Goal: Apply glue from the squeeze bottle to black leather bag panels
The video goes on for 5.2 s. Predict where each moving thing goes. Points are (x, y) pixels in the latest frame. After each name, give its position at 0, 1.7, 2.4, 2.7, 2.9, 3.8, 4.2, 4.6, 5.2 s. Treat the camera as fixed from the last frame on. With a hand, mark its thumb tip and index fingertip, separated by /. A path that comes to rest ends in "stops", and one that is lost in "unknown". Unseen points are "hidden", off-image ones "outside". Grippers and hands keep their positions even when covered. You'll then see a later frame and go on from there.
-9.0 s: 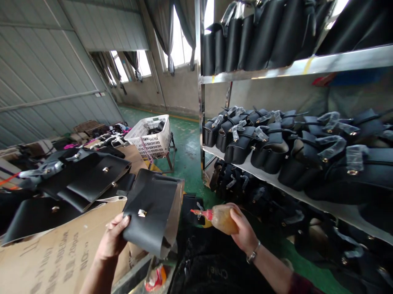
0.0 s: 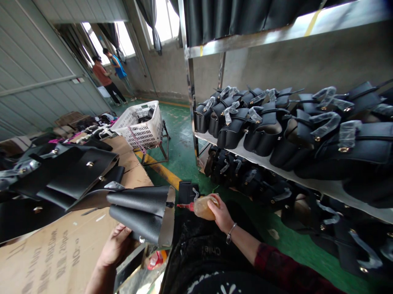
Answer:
glue squeeze bottle with red nozzle: (204, 207) (190, 241) (223, 210) (217, 213) (213, 211) (194, 199) (193, 198) (193, 211) (196, 210)
black leather bag with open bottom: (142, 214) (155, 217) (137, 222) (135, 228) (134, 229) (129, 239) stops
left hand: (134, 227)/(135, 226) (137, 203)/(140, 204) (111, 220)/(113, 218) unknown
right hand: (208, 201)/(208, 200) (200, 219)/(181, 216) (231, 200)/(222, 200) (225, 205)/(221, 205) (220, 203)/(217, 201) (196, 194)/(198, 191) (194, 192)/(196, 189) (196, 203)/(196, 201) (198, 204)/(199, 201)

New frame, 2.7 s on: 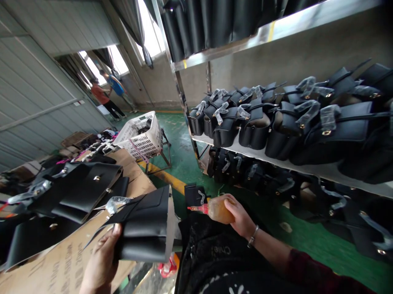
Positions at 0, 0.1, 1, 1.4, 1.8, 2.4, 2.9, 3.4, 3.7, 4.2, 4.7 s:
glue squeeze bottle with red nozzle: (219, 209) (214, 207) (197, 199) (196, 198) (197, 210) (199, 209) (198, 217) (201, 238) (204, 236) (204, 227) (209, 238)
black leather bag with open bottom: (143, 231) (143, 233) (139, 244) (139, 243) (140, 243) (141, 245) (142, 243) (143, 242) (145, 241) (148, 237) (152, 237)
right hand: (225, 200)/(222, 201) (219, 199)/(219, 198) (198, 193)/(200, 191) (196, 192)/(198, 190) (198, 202)/(199, 201) (200, 203)/(202, 200) (199, 209)/(200, 207) (202, 226)/(202, 223) (203, 226)/(204, 221) (206, 217)/(207, 214) (209, 224)/(210, 225)

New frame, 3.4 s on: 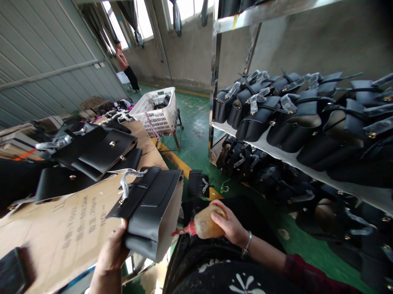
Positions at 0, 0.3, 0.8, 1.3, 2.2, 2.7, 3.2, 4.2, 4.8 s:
glue squeeze bottle with red nozzle: (208, 223) (211, 222) (211, 214) (216, 225) (226, 203) (222, 198) (215, 196) (218, 201) (218, 199)
black leather bag with open bottom: (150, 211) (152, 210) (155, 208) (159, 209) (154, 182) (157, 190) stops
left hand: (130, 220)/(132, 219) (131, 219)/(135, 219) (132, 220)/(137, 216) (134, 219)/(135, 219) (136, 196)/(134, 188) (142, 208)/(140, 199) unknown
right hand: (212, 213)/(210, 209) (213, 212)/(212, 208) (216, 205)/(215, 202) (221, 213)/(218, 213) (234, 194)/(231, 193) (229, 191)/(227, 190) (221, 190)/(219, 186) (221, 194)/(221, 191) (223, 191)/(222, 188)

